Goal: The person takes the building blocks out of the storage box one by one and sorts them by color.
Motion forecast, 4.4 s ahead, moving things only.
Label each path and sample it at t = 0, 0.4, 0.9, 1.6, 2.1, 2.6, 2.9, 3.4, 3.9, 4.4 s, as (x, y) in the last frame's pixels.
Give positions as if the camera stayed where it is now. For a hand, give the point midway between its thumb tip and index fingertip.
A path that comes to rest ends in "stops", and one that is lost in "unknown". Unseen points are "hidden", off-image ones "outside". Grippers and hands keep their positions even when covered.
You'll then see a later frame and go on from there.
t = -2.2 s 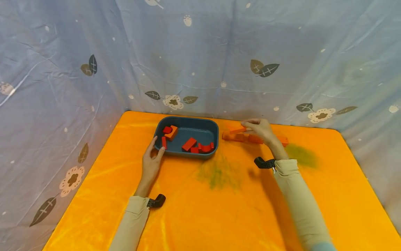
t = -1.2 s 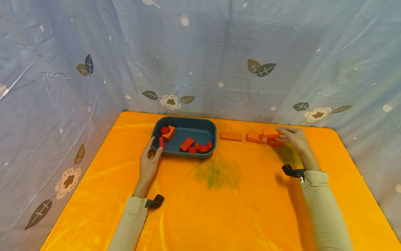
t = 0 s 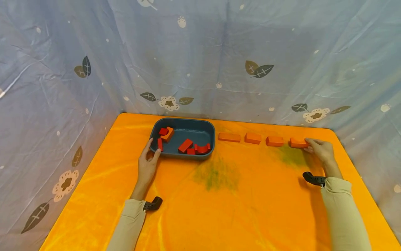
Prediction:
right hand: (307, 139) (306, 140) (308, 141) (303, 137) (274, 131) unknown

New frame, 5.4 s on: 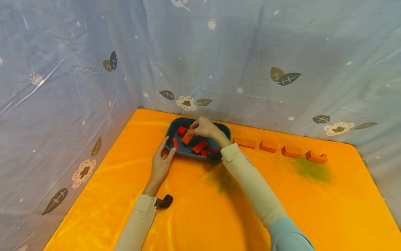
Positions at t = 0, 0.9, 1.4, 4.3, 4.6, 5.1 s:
orange arch block: (188, 137) (215, 130) (233, 130) hidden (345, 160) (344, 161)
right hand: (189, 131) (220, 125) (239, 127) unknown

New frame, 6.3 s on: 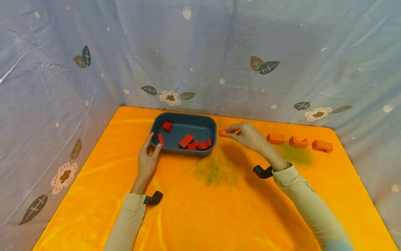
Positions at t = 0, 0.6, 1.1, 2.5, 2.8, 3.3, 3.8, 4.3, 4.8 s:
red arch block: (203, 144) (203, 144) (202, 145) (210, 137) (220, 138) (228, 146) stops
right hand: (228, 133) (205, 138) (208, 143) (216, 129) (227, 131) (234, 141) (234, 144) (235, 145) (238, 144)

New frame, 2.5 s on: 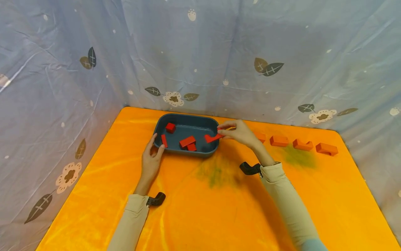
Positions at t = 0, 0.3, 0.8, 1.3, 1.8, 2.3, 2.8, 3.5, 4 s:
red arch block: (214, 138) (224, 139) (231, 147) stops
right hand: (219, 131) (230, 132) (237, 143) (237, 145) (239, 147) (241, 145) (237, 141) (201, 143) (194, 152)

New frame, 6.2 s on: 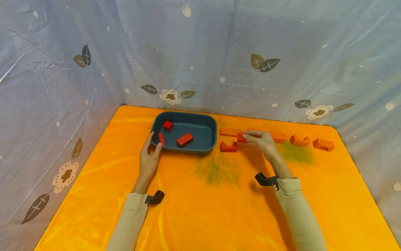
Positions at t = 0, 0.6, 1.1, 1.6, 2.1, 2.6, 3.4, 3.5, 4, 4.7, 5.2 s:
red cube block: (242, 137) (246, 147) stops
right hand: (245, 135) (250, 143) (251, 144) (253, 145) (253, 144) (246, 135) (205, 135) (200, 136) (190, 137) (187, 135) (192, 133)

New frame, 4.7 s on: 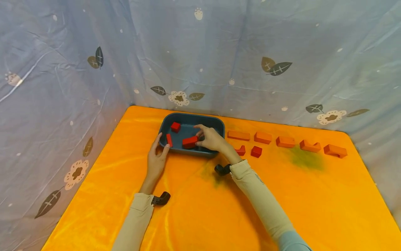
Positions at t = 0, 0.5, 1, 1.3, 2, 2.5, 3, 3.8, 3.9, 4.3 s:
red rectangular block: (190, 142) (197, 139) (212, 135) (227, 134) (265, 142) (278, 148) (277, 152) stops
right hand: (195, 136) (200, 135) (219, 130) (235, 129) (275, 139) (288, 146) (287, 150) (287, 150) (286, 150) (284, 145)

